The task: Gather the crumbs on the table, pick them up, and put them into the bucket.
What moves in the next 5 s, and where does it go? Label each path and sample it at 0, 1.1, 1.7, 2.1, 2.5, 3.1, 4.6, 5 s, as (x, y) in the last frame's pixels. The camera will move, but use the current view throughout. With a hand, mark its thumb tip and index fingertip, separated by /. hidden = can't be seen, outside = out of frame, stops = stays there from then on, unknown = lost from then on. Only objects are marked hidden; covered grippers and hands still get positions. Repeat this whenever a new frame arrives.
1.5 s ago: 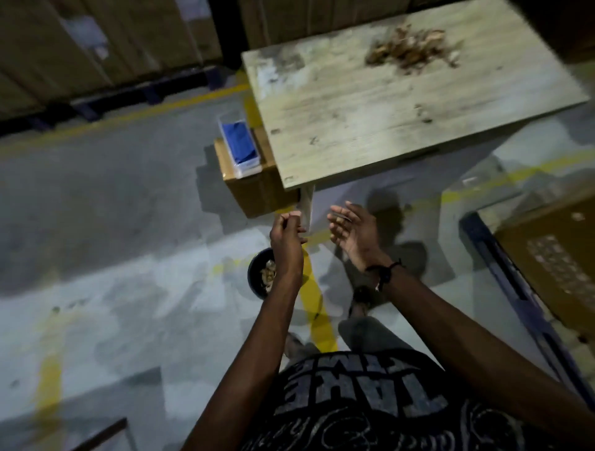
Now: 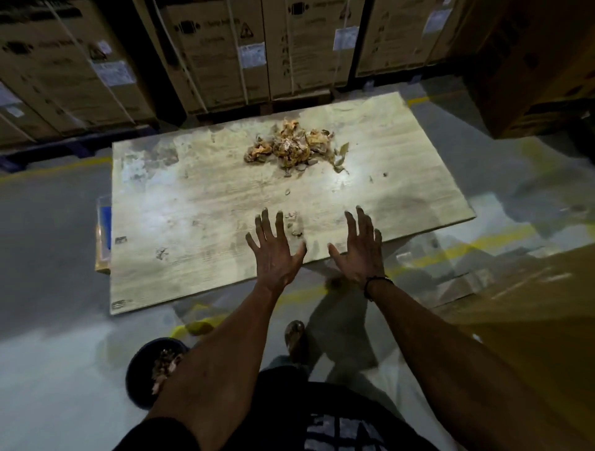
large bunch of dry brown crumbs: (294, 147) (294, 147) (294, 147) (294, 147) (292, 149) (292, 150) (307, 173) (305, 165)
left hand: (305, 243)/(279, 215) (313, 181)/(286, 172) (315, 190)/(281, 186) (305, 174)/(275, 168) (272, 151)/(245, 152) (263, 136)/(254, 133) (305, 157)/(306, 163) (309, 151)/(302, 154)
right hand: (330, 246)/(349, 213) (319, 186)/(337, 169) (348, 175)/(374, 167) (335, 163)/(353, 151) (330, 142)/(348, 137) (314, 132)/(326, 126) (307, 155)/(303, 161) (307, 146)/(304, 143)

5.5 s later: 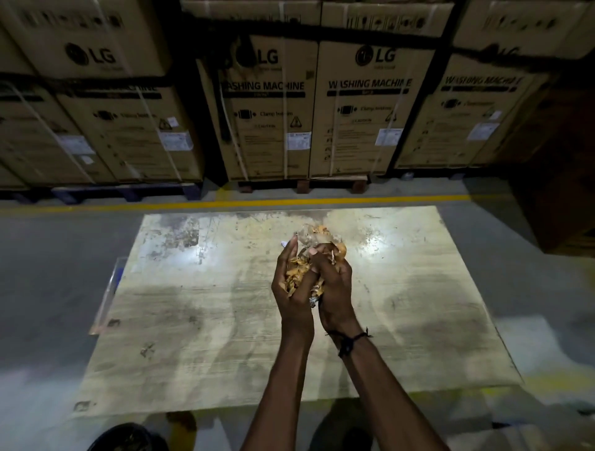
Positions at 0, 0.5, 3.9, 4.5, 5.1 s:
large bunch of dry brown crumbs: (307, 272) (287, 260) outside outside outside
left hand: (313, 267)/(296, 240) (293, 254)/(288, 239) outside outside outside
right hand: (311, 251)/(307, 255) (290, 236)/(291, 223) outside outside (115, 441)/(127, 438)

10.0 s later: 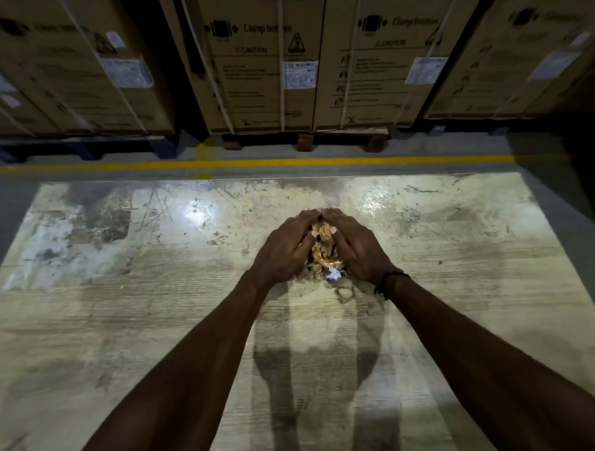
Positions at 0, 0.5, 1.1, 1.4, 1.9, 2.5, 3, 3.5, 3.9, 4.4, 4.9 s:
small bunch of crumbs and paper scraps: (324, 251) (330, 291) (331, 318) (333, 331) (340, 346) (336, 392) outside outside hidden outside outside
left hand: (313, 231)/(319, 211) (319, 279)/(318, 256) (324, 305)/(326, 282) (324, 312)/(323, 290) (334, 320)/(337, 307) (329, 350)/(331, 381) (240, 432)/outside unknown
right hand: (335, 229)/(325, 212) (343, 278)/(338, 256) (339, 307)/(336, 282) (340, 312)/(333, 290) (342, 322)/(337, 305) (334, 345)/(335, 367) outside unknown

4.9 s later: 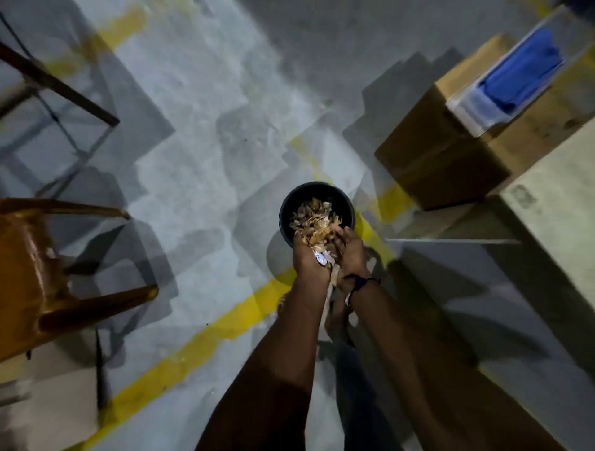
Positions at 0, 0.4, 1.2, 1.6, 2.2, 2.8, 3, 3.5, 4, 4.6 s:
small bunch of crumbs and paper scraps: (322, 242) (322, 220) hidden hidden hidden hidden hidden hidden hidden hidden
left hand: (299, 232)/(318, 228) (295, 220)/(308, 213) (298, 216)/(315, 217) (350, 279)/(378, 295) outside outside outside outside outside outside
right hand: (342, 231)/(328, 229) (343, 217)/(333, 216) (360, 220)/(338, 220) (498, 311)/(460, 302) outside outside outside outside outside outside

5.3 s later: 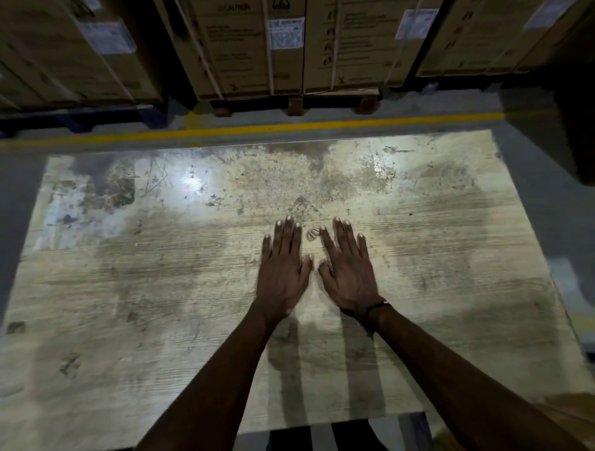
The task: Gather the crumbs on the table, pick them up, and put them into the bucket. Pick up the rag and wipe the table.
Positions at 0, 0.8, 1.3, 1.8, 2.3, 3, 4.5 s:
tiny brown crumb bits: (312, 234) (309, 235) (308, 250) hidden hidden hidden hidden
left hand: (309, 254)/(295, 225) (304, 236)/(303, 230) (306, 245)/(307, 249) (274, 292)/(270, 278) outside outside outside
right hand: (323, 260)/(326, 227) (316, 234)/(313, 231) (313, 251)/(308, 245) (306, 281)/(302, 274) (174, 446)/outside outside (55, 434)/(69, 438)

